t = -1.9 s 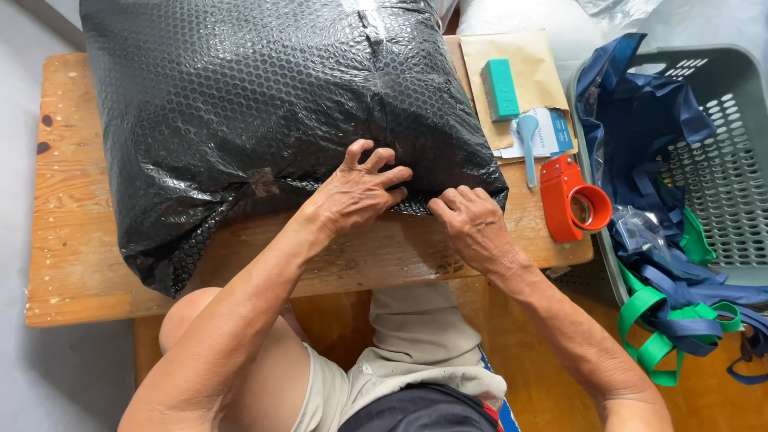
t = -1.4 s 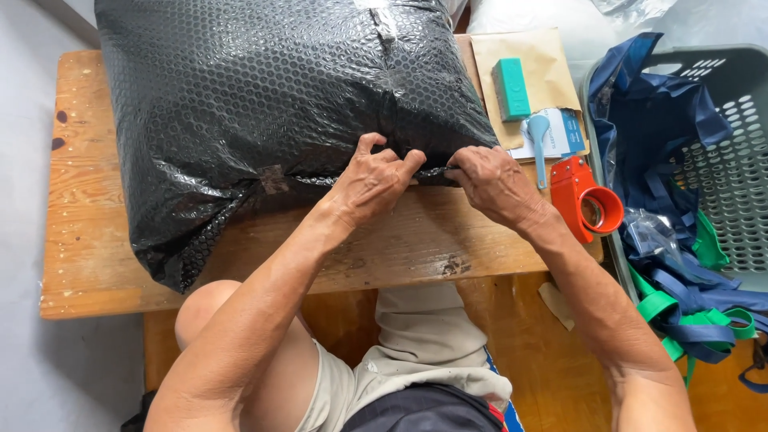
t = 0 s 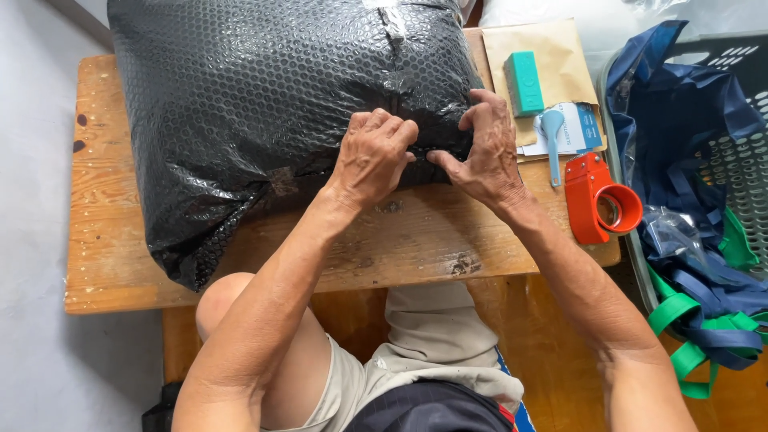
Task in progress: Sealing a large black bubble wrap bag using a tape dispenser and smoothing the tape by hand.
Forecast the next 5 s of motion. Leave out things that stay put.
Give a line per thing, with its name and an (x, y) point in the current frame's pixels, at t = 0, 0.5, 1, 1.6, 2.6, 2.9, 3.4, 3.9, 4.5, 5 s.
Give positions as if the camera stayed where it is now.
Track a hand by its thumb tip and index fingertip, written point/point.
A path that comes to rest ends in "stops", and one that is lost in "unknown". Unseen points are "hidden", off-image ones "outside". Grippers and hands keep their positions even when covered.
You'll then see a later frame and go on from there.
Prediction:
large black bubble wrap bag: (294, 106) (297, 102) (284, 108) (287, 117) (331, 119) (332, 117) (331, 119) (289, 126) (291, 114) (293, 111)
left hand: (413, 152)/(408, 141) (400, 156)/(404, 169) (393, 195)/(402, 180) (418, 229)/(415, 182) (421, 221)/(429, 173) (418, 221)/(429, 173) (418, 221)/(428, 173) (425, 209)/(430, 177) (446, 238)/(448, 181) (448, 229)/(448, 178)
right hand: (428, 152)/(463, 128) (417, 169)/(428, 117) (406, 174)/(419, 120) (454, 176)/(461, 152) (537, 277)/(525, 269) (538, 273)/(530, 271) (548, 282)/(547, 285) (481, 277)/(475, 235) (416, 196)/(392, 177) (403, 182)/(381, 168)

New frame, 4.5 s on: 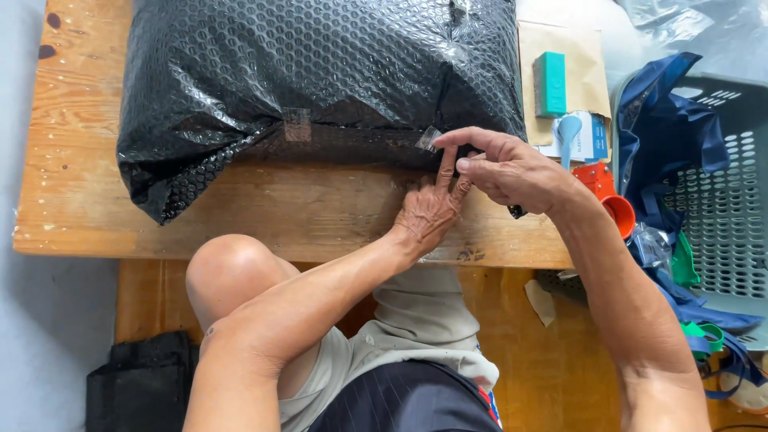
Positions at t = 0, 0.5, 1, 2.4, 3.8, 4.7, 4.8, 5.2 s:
large black bubble wrap bag: (324, 66) (324, 64) (328, 60) (327, 59) (338, 55) stops
small piece of clear tape: (428, 139) (420, 131) (426, 126) (428, 115) (446, 114) (446, 126) stops
left hand: (454, 220)/(472, 163) (455, 213)/(470, 160) (452, 215)/(459, 171) (446, 211)/(436, 210) (447, 211)/(469, 160) (451, 210)/(462, 164) (448, 210)/(465, 162) (449, 210)/(468, 161)
right hand: (465, 163)/(442, 140) (452, 147)/(430, 131) (427, 143)/(428, 125) (416, 130)/(432, 115) (424, 119)/(494, 42) (415, 141)/(479, 46) (417, 136)/(482, 46) (426, 120)/(496, 43)

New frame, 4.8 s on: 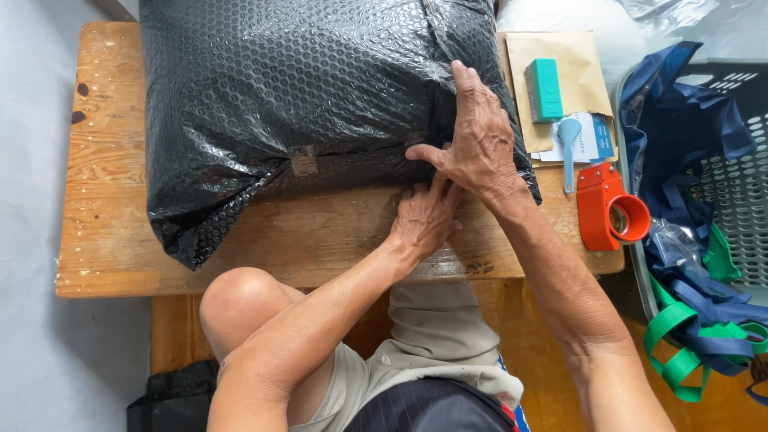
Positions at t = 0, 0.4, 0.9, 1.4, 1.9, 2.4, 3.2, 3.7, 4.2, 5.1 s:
left hand: (449, 222)/(460, 173) (449, 222)/(462, 172) (444, 220)/(461, 171) (448, 222)/(459, 173) (384, 159)/(340, 93) (446, 220)/(452, 191) (484, 208)/(480, 215) (487, 222)/(474, 227) (474, 236)/(463, 242) (467, 236)/(464, 244)
right hand: (407, 155)/(456, 64) (412, 140)/(469, 60) (427, 143)/(469, 65) (418, 157)/(455, 72) (491, 136)/(492, 110) (484, 211)/(503, 174) (495, 218)/(513, 208) (488, 238)/(493, 225) (491, 228)/(492, 218) (477, 215)/(470, 217)

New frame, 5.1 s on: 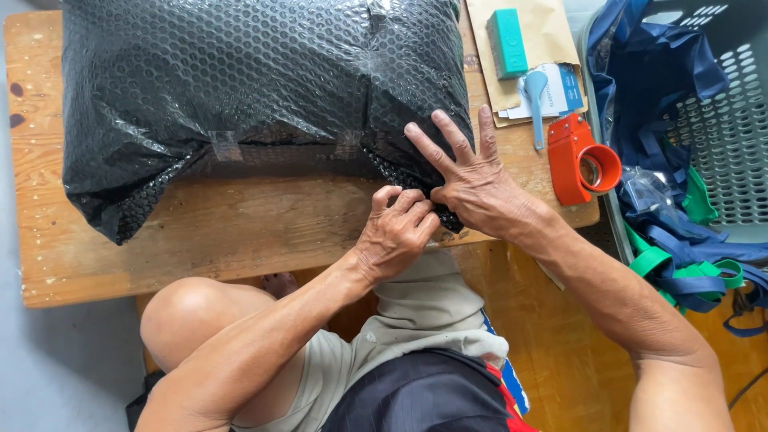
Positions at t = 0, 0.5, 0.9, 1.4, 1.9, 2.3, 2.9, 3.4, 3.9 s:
large black bubble wrap bag: (264, 72) (264, 72) (298, 83) (279, 81) (268, 70) stops
left hand: (433, 211)/(430, 220) (433, 212)/(431, 221) (439, 213)/(440, 218) (438, 218)/(449, 218) (436, 208)/(455, 190) (452, 210)/(458, 204) (434, 224)/(432, 213) (428, 217)/(432, 210) (447, 193)/(450, 196)
right hand: (447, 187)/(441, 190) (437, 169)/(446, 180) (465, 218)/(466, 202) (449, 213)/(446, 196) (430, 217)/(436, 224) (434, 217)/(429, 233) (438, 225)/(442, 236) (460, 209)/(451, 196) (458, 201)/(463, 201)

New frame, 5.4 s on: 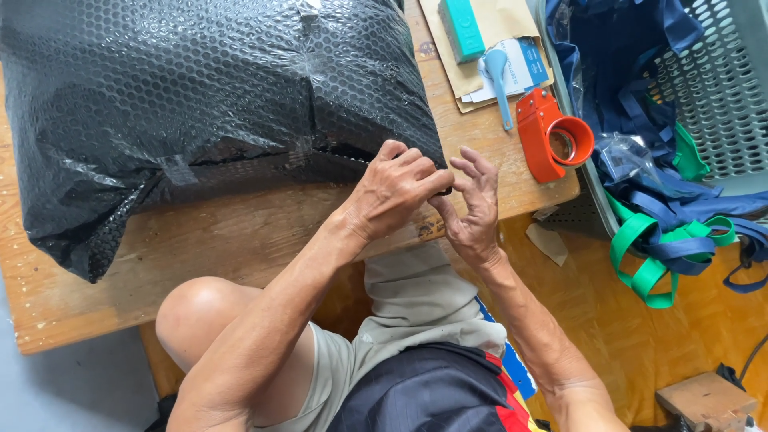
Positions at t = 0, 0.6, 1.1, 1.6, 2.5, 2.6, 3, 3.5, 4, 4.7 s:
large black bubble wrap bag: (210, 84) (217, 79) (229, 83) (212, 97) (201, 104) (200, 105) (195, 109) (201, 108) (195, 107) (178, 114)
left hand: (449, 182)/(440, 181) (454, 164)/(460, 155) (417, 188)/(396, 195) (415, 189)/(393, 204) (419, 203)/(396, 204) (421, 204)/(397, 204) (419, 206)/(393, 210) (418, 208)/(395, 212) (421, 213)/(395, 207) (394, 234)/(347, 220)
right hand: (429, 194)/(437, 178) (440, 179)/(440, 181) (442, 171)/(446, 168) (426, 192)/(426, 199) (410, 189)/(435, 164) (403, 186)/(430, 153) (371, 182)/(387, 181) (379, 172)/(379, 171) (350, 181)/(352, 181) (340, 236)/(336, 202)

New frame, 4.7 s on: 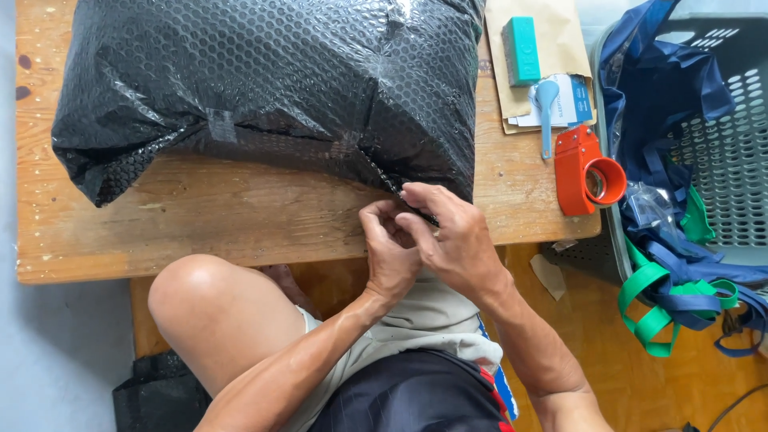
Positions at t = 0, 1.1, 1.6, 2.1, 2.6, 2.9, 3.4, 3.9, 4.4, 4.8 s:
large black bubble wrap bag: (274, 67) (297, 61) (339, 44) (376, 48) (390, 44) (387, 51) (329, 39) (320, 36) (330, 33) (333, 36)
left hand: (435, 231)/(391, 209) (427, 181)/(431, 179) (441, 185)/(434, 186) (417, 197)/(435, 188) (401, 190)/(437, 177) (399, 186)/(425, 175) (429, 167)/(425, 172) (432, 174)/(423, 169) (436, 172)/(428, 160) (442, 144)/(424, 137)
right hand: (399, 217)/(405, 184) (442, 208)/(449, 195) (450, 210)/(450, 195) (448, 228)/(454, 206) (448, 221)/(455, 210) (447, 223)/(455, 212) (457, 222)/(462, 213) (466, 209)/(475, 211) (479, 207)/(487, 212) (480, 205)/(479, 200)

